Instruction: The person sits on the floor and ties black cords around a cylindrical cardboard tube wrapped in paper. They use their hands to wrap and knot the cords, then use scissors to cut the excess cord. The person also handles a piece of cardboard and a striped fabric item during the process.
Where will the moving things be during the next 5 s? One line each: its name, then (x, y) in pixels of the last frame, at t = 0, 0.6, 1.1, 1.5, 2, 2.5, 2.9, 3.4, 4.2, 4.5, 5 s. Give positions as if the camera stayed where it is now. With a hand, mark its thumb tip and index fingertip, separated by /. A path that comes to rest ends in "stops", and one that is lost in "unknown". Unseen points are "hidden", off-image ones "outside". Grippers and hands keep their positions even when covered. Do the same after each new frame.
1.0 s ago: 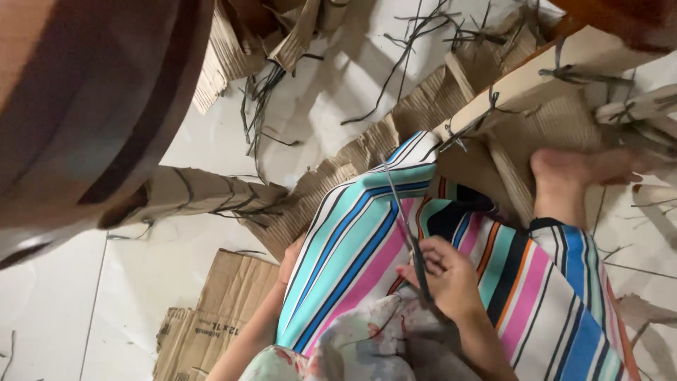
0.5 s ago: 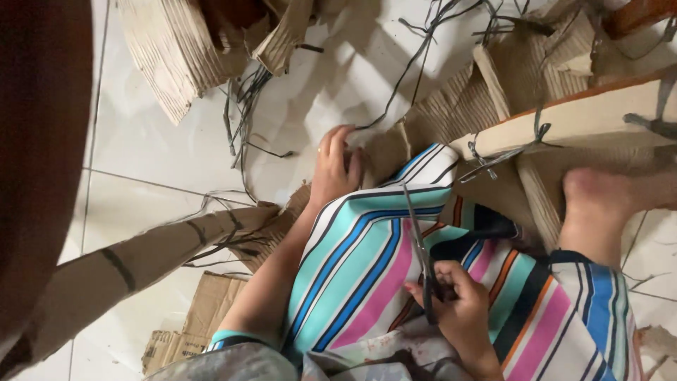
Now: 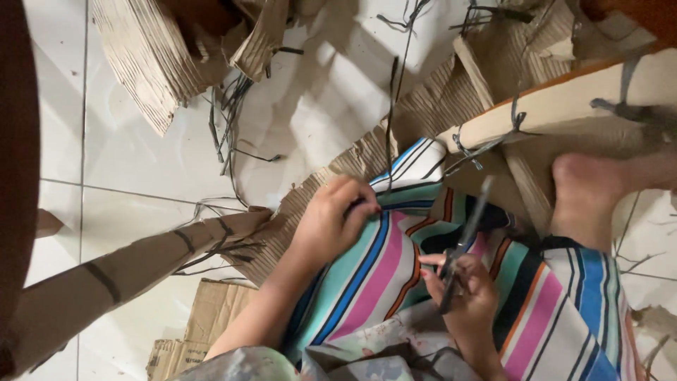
scissors with black and red handles: (461, 249) outside outside outside outside outside outside outside outside outside outside
piece of black cord: (389, 132) outside outside outside outside hidden hidden hidden outside outside outside
left hand: (374, 201)/(371, 204) outside outside outside outside outside outside outside/(538, 372) outside outside outside
right hand: (427, 271)/(445, 270) outside outside outside outside outside outside (545, 359)/(566, 357) outside outside outside

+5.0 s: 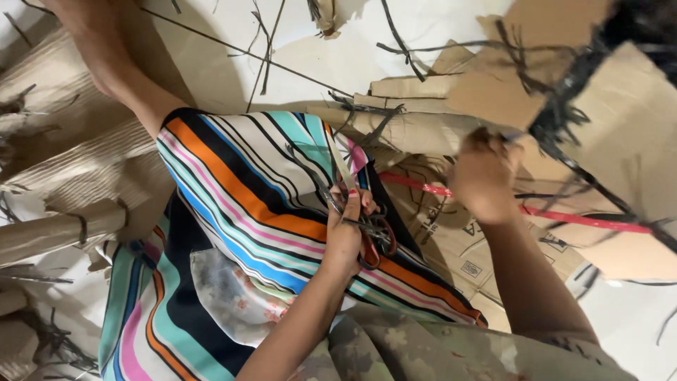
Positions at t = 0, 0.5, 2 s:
scissors with black and red handles: (355, 203) (357, 206) (361, 250)
piece of black cord: (319, 185) (317, 186) (253, 225)
cardboard box of black cords: (587, 138) (597, 150) (597, 150)
bundle of cardboard wrapping scraps: (407, 114) (419, 108) (289, 177)
left hand: (351, 190)/(352, 191) (352, 189)/(353, 189) (341, 257)/(343, 253)
right hand: (451, 171)/(471, 149) (399, 152)/(393, 82) (264, 162)/(280, 130)

